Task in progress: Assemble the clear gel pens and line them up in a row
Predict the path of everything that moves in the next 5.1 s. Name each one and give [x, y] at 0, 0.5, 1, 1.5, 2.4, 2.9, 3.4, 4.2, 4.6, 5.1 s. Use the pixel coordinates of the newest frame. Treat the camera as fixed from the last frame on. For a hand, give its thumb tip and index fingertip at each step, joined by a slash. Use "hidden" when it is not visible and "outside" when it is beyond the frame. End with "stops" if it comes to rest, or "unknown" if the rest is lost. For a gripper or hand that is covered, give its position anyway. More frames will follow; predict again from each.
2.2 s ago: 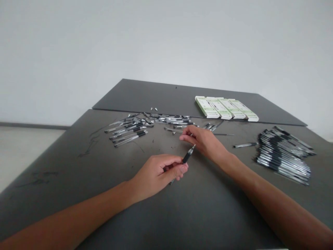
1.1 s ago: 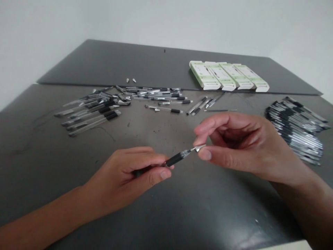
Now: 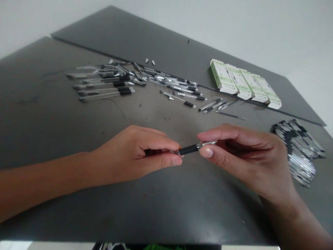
clear gel pen with black grip: [174, 152] [182, 156] [182, 160] [182, 158] [183, 159] [182, 158] [180, 160] [182, 166] [177, 167] [178, 167]
silver cone pen tip: [207, 144] [206, 134] [203, 130] [203, 131] [203, 132] [198, 131] [192, 137] [199, 144] [190, 144] [191, 145]
left hand: [179, 160]/[175, 165] [185, 162]/[182, 179] [187, 164]/[186, 182] [185, 162]/[185, 181] [185, 164]/[182, 181] [186, 163]/[182, 182] [187, 166]/[182, 180] [191, 176]/[183, 181] [184, 173]/[177, 181] [192, 176]/[180, 183]
right hand: [199, 153]/[199, 135] [212, 133]/[192, 123] [200, 137]/[191, 133] [193, 142]/[190, 134] [199, 139]/[177, 134] [196, 137]/[180, 128] [227, 116]/[214, 102] [238, 113]/[240, 110] [259, 129]/[261, 126] [241, 111]/[239, 107]

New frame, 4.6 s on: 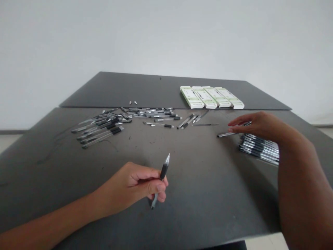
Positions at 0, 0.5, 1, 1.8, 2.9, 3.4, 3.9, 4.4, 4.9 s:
clear gel pen with black grip: [161, 181] [160, 180] [159, 177] [162, 176] hidden [152, 161] [150, 158] [153, 161] [155, 161]
silver cone pen tip: [168, 159] [168, 160] [171, 155] [175, 156] hidden [166, 144] [170, 152] [173, 155] hidden
clear pen cap with black clip: hidden hidden hidden hidden [125, 123] [169, 132] [175, 141] [173, 148] [168, 151]
left hand: [166, 184]/[164, 193] [169, 184]/[166, 194] [165, 181]/[168, 192] [161, 180]/[176, 185] unknown
right hand: [228, 130]/[230, 127] [206, 121]/[206, 118] [176, 124]/[174, 122] [156, 125]/[158, 126] [128, 121]/[130, 122] [166, 141]/[169, 134] [178, 144]/[173, 137] [175, 154]/[168, 145] [171, 156]/[162, 148]

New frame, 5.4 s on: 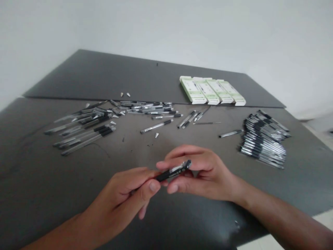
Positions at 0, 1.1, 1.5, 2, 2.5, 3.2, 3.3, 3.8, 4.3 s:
clear gel pen with black grip: [160, 178] [267, 170] [275, 171] [275, 170] [269, 167] hidden hidden hidden hidden
clear pen barrel with black grip: [88, 142] [88, 142] [88, 142] [88, 142] [88, 142] [88, 142] [88, 142] [96, 140] [90, 130]
left hand: [160, 182]/[162, 198] [165, 201]/[175, 196] [169, 209]/[175, 201] [166, 200]/[173, 196] [168, 195]/[168, 192] [94, 125]/[91, 130] [93, 131]/[87, 136] [93, 144]/[91, 147] [87, 135]/[88, 138]
right hand: [169, 198]/[157, 170] [260, 169]/[252, 162] [268, 169]/[264, 164] [271, 168]/[264, 164] [279, 179]/[278, 177] outside/[162, 215] outside/[166, 217] [161, 186]/[170, 188] [178, 133]/[174, 127]

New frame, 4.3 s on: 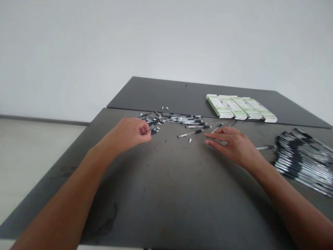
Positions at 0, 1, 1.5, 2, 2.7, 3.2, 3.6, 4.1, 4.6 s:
clear pen barrel with black grip: [148, 131] [148, 123] [160, 133] [189, 159] [192, 167] [193, 167] [192, 164] [191, 169] [194, 173]
thin black ink refill: [236, 135] [237, 135] [236, 139] [256, 129] [264, 139] [249, 143] [192, 164] [191, 170] [194, 173]
left hand: [147, 134]/[145, 136] [148, 131]/[144, 131] [158, 139]/[155, 139] [181, 160]/[184, 164] [184, 166]/[189, 170] [184, 167]/[189, 172] [184, 165]/[189, 169] [183, 170]/[187, 174] [184, 173]/[187, 178]
right hand: [209, 140]/[204, 135] [238, 138]/[233, 136] [236, 136]/[233, 137] [253, 132]/[248, 118] [250, 142]/[259, 140] [232, 150]/[239, 148] [271, 119]/[263, 112] [240, 136]/[240, 132] [196, 147]/[191, 138]

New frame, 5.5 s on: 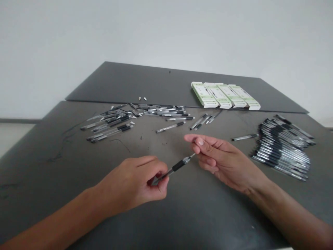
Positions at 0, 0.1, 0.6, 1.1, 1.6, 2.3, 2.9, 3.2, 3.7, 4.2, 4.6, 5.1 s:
clear pen barrel with black grip: [171, 171] [173, 171] [177, 176] [177, 174] [178, 175] [180, 175] [187, 181] [185, 183] [188, 190] [186, 183] [191, 193] [188, 188]
silver cone pen tip: [195, 142] [194, 144] [195, 150] [194, 152] [193, 157] [187, 154] [196, 162] [192, 159] [196, 167] [193, 156] [205, 171] [199, 165]
thin black ink refill: [172, 170] [174, 170] [178, 175] [178, 174] [178, 175] [180, 175] [187, 181] [185, 183] [188, 190] [186, 183] [191, 193] [188, 188]
left hand: [160, 175]/[162, 179] [160, 176]/[164, 179] [166, 182]/[169, 185] [166, 182]/[169, 186] [167, 184]/[170, 187] [171, 185]/[173, 190] [178, 189]/[174, 201] [182, 192]/[181, 204] [185, 201]/[185, 210] [184, 196]/[185, 210] [182, 196]/[179, 209] [183, 195]/[182, 207]
right hand: [196, 141]/[185, 138] [194, 145]/[185, 142] [197, 149]/[190, 145] [196, 152]/[189, 148] [189, 157]/[185, 154] [189, 155]/[179, 154] [196, 160]/[181, 155] [191, 162]/[179, 160] [196, 164]/[184, 166] [203, 159]/[180, 161] [199, 170]/[193, 169] [197, 166]/[188, 161]

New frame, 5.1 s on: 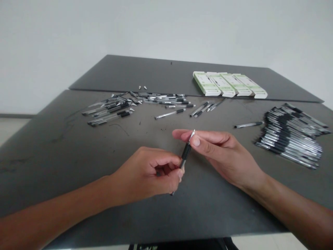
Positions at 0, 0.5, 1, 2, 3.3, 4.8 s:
clear pen barrel with black grip: [183, 163] [182, 160] [179, 160] [180, 165] [181, 170] [180, 171]
silver cone pen tip: [192, 135] [190, 135] [186, 136] [187, 141] [193, 146] [194, 148]
thin black ink refill: [183, 163] [182, 160] [179, 160] [180, 165] [181, 170] [180, 171]
left hand: [179, 173]/[177, 184] [176, 171]/[177, 179] [175, 169]/[175, 178] [178, 173]/[175, 182] [177, 179]/[170, 183] [176, 181]/[171, 185]
right hand: [191, 139]/[182, 134] [191, 142]/[185, 134] [192, 140]/[185, 130] [225, 104]/[222, 100] [205, 108]/[206, 107] [207, 108]/[205, 109]

